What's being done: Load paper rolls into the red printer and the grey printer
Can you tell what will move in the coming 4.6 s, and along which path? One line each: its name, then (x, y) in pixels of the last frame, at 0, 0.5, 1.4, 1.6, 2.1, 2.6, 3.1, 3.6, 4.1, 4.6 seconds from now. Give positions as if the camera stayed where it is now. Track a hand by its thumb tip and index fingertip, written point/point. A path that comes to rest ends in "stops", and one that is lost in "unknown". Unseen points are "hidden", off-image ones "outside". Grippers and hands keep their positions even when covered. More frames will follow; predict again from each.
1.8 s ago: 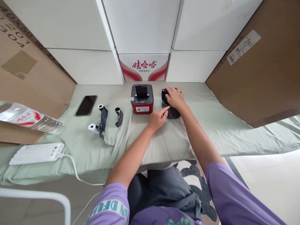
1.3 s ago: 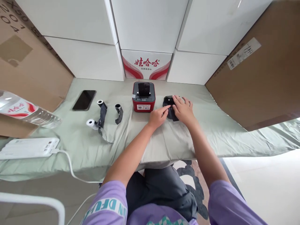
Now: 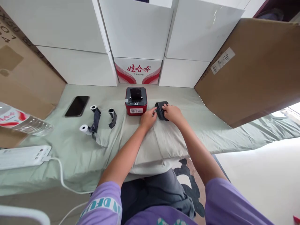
left hand: (155, 113)/(157, 108) (156, 114)/(157, 109) (156, 115)/(157, 109) (156, 115)/(157, 110) (156, 115)/(158, 110) (153, 109)/(155, 105) (127, 100)/(126, 96) (126, 99)/(123, 97) stops
right hand: (166, 111)/(162, 108) (160, 105)/(161, 104) (158, 98)/(159, 99) (158, 99)/(159, 100) (160, 118)/(171, 107) (163, 117)/(174, 108) (166, 116)/(174, 109) (166, 116)/(174, 109) (166, 116)/(174, 109) (145, 133)/(146, 127)

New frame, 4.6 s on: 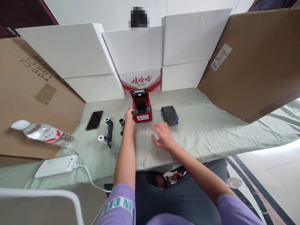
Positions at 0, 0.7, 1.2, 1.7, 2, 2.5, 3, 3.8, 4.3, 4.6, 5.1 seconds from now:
thick white paper roll with dark tail: (103, 139) (103, 139) (103, 139) (103, 139) (103, 139) (103, 139) (103, 139) (104, 136) (123, 112) (133, 100) (140, 102)
small paper roll with dark tail: (141, 104) (141, 104) (141, 104) (141, 102) (132, 107) (114, 119) (119, 122) (119, 122) (119, 122) (119, 122) hidden
left hand: (133, 109)/(131, 109) (132, 109)/(132, 110) (140, 102)/(141, 102) (140, 104)/(139, 103) unknown
right hand: (152, 138)/(152, 132) (140, 208)/(143, 196) (138, 204)/(141, 195) (137, 203)/(140, 194) (136, 201)/(138, 196) (136, 201)/(137, 197) (135, 200)/(138, 196) (135, 200)/(138, 197) (136, 201)/(139, 196) stops

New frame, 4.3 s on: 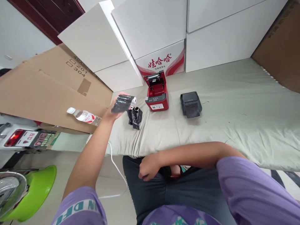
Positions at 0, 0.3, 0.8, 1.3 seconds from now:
thick white paper roll with dark tail: (135, 101) (145, 88) (155, 90) hidden

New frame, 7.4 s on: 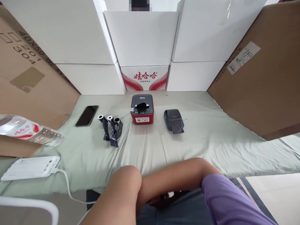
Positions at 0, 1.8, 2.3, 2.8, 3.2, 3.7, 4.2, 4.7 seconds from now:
thick white paper roll with dark tail: hidden (144, 106) (144, 106) (144, 106) (145, 106) (111, 99) (91, 128) (97, 127)

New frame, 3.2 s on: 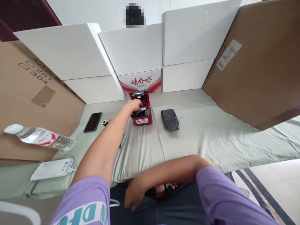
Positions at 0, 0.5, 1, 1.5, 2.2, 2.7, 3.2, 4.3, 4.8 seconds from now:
thick white paper roll with dark tail: (142, 109) (110, 107) (97, 132) stops
thin dark paper roll: (120, 127) (120, 127) (120, 127) (119, 125) (137, 103) (142, 108) (142, 110) hidden hidden
left hand: (140, 112)/(143, 110) (111, 110)/(110, 104) (101, 132)/(98, 131) (117, 127)/(122, 123) (137, 106)/(138, 100) (141, 110)/(144, 109) (144, 112)/(144, 113) unknown

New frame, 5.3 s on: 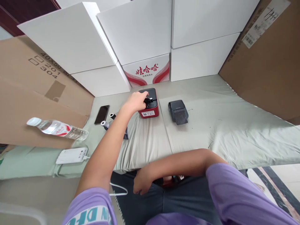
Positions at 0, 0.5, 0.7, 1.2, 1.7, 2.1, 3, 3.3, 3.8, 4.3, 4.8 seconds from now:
white paper roll with wide dark tail: hidden hidden hidden hidden hidden hidden hidden (177, 108) (176, 105) (179, 96) (126, 112)
left hand: (143, 104)/(147, 96) (144, 104)/(146, 99) (146, 105)/(147, 99) (145, 106)/(148, 100) (144, 101)/(148, 96) (166, 121)/(168, 110) (166, 117)/(169, 108) (165, 115)/(168, 107) (165, 116)/(167, 108) (166, 115)/(169, 108) (168, 115)/(169, 109)
right hand: (143, 194)/(142, 191) (133, 171)/(133, 173) (181, 105)/(177, 107) (196, 102)/(193, 103) (190, 103)/(188, 105) (184, 101)/(181, 97) (193, 99)/(188, 99) (189, 100)/(184, 97) (179, 107)/(176, 105) (181, 101)/(182, 96) (125, 113)/(123, 110)

